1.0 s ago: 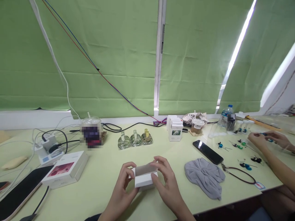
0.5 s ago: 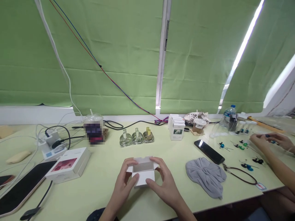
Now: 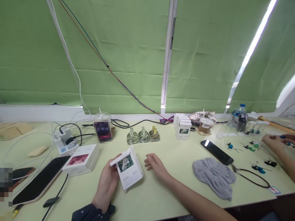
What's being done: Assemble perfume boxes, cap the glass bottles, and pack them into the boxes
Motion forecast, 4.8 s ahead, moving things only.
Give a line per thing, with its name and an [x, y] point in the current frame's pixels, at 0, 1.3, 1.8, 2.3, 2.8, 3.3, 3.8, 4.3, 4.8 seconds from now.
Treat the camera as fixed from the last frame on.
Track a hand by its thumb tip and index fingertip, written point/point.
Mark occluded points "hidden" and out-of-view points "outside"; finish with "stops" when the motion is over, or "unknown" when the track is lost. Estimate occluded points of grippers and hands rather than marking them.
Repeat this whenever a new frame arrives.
white perfume box with green flower picture: [129, 169] [129, 164] [129, 164] [133, 164] [136, 168] [136, 167] stops
clear glass perfume bottle: [143, 136] [143, 136] [143, 136] [149, 136] [136, 152] [136, 156] [138, 156] [136, 159] [137, 159]
left hand: [118, 159]/[121, 155] [122, 162]/[122, 153] [123, 162]/[122, 153] [128, 162]/[127, 151] [131, 162]/[129, 152] [132, 161]/[131, 154] [136, 170]/[130, 152] [138, 167]/[128, 152] [138, 168]/[129, 151]
right hand: [149, 154]/[146, 157] [143, 141]/[143, 129] [144, 141]/[141, 133] [147, 138]/[155, 127] [135, 156]/[139, 140] [137, 161]/[135, 148] [138, 160]/[136, 148] [139, 159]/[134, 158] [144, 156]/[143, 148]

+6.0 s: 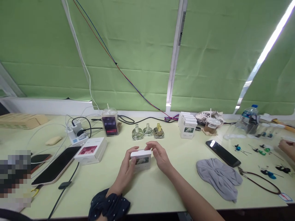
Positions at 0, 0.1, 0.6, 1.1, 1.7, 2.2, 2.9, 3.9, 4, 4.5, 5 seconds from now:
white perfume box with green flower picture: [141, 160] [141, 159] [142, 158] [141, 160] [141, 160] [136, 159] [123, 164] [117, 153] [117, 153] [110, 151] [108, 150]
left hand: [136, 156]/[138, 151] [137, 155]/[138, 151] [137, 154]/[137, 148] [139, 156]/[140, 152] [142, 160]/[139, 147] [139, 158]/[134, 147] [124, 158]/[114, 151] [118, 161]/[114, 152] [115, 164]/[116, 152] [111, 158]/[116, 149] [112, 156]/[116, 147]
right hand: [150, 149]/[146, 145] [149, 149]/[146, 146] [147, 147]/[145, 150] [146, 149]/[147, 149] [149, 148]/[148, 146] [141, 160]/[144, 147] [142, 161]/[142, 152] [143, 162]/[141, 154] [143, 162]/[141, 154] [173, 138]/[174, 131] [191, 131]/[191, 121]

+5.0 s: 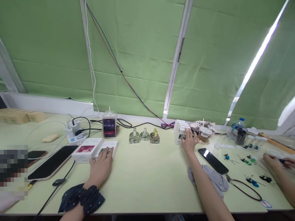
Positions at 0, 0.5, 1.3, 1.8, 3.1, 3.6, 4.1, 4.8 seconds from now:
white perfume box with green flower picture: [184, 136] [184, 136] [154, 151] [145, 150] [140, 152] stops
clear glass perfume bottle: [145, 135] [145, 135] [145, 135] [145, 135] [145, 135] [144, 136] [143, 136] [141, 143]
left hand: [109, 157]/[113, 148] [113, 158]/[116, 149] [150, 151]/[152, 144] [145, 148]/[143, 145] [139, 149]/[141, 145] [139, 148]/[141, 145] [135, 148]/[142, 145] [143, 156]/[144, 149]
right hand: [185, 138]/[186, 129] [185, 139]/[184, 135] [155, 148]/[153, 149] [146, 156]/[145, 155] [147, 135]/[143, 128] [145, 135]/[143, 130] [146, 137]/[149, 128] [143, 145]/[144, 135]

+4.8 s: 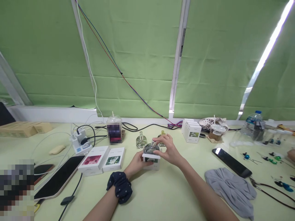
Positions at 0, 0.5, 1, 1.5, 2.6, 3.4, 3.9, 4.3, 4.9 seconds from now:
left hand: [154, 163]/[154, 154] [154, 162]/[153, 156] [154, 162]/[153, 156] [154, 162]/[154, 155] [152, 157]/[149, 152] [148, 151]/[149, 150] [148, 151]/[145, 146] [148, 152]/[147, 148] [150, 153]/[149, 148]
right hand: [154, 151]/[153, 140] [154, 153]/[151, 144] [154, 156]/[151, 149] [154, 155]/[152, 154] [158, 150]/[157, 144] [158, 146]/[156, 147] stops

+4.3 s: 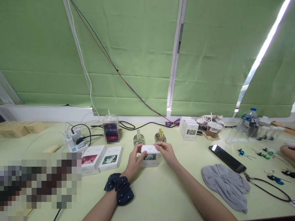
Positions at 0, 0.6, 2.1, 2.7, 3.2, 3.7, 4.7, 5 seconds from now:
white perfume box with green flower picture: [149, 156] [149, 156] [150, 156] [150, 157] [136, 167] [123, 184] [114, 154] [115, 153]
left hand: [145, 150]/[144, 147] [147, 152]/[146, 146] [144, 150]/[147, 148] [149, 155]/[150, 147] [135, 163]/[137, 147] [116, 194]/[117, 168] [118, 156]/[106, 155] [119, 153]/[118, 146]
right hand: [155, 146]/[154, 147] [154, 145]/[154, 146] [154, 146]/[155, 147] [156, 144]/[157, 148] [155, 148]/[155, 155] [155, 149]/[155, 155] [153, 151]/[154, 157] [153, 153]/[154, 158]

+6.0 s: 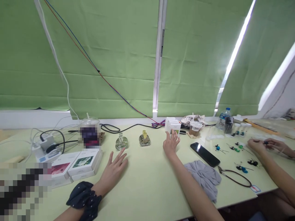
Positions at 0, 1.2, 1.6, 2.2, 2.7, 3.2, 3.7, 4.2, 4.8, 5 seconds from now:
white perfume box with yellow-green flower picture: [175, 130] [155, 152] [134, 165] [133, 158] [136, 156] [137, 154] [136, 154] [124, 163] stops
left hand: [118, 164]/[128, 162] [134, 156]/[135, 151] [134, 156]/[133, 149] [127, 155]/[131, 155] [134, 155]/[128, 152] [132, 154]/[133, 147] [137, 158]/[134, 146] [124, 170]/[123, 155] [111, 180]/[123, 154] [114, 183]/[123, 154]
right hand: [168, 140]/[167, 132] [159, 140]/[158, 140] [134, 151]/[133, 151] [137, 155]/[138, 152] [138, 156]/[142, 145] [139, 155]/[145, 146] [143, 150]/[146, 147] [128, 150]/[129, 136] [124, 149]/[121, 140] [122, 152]/[121, 143]

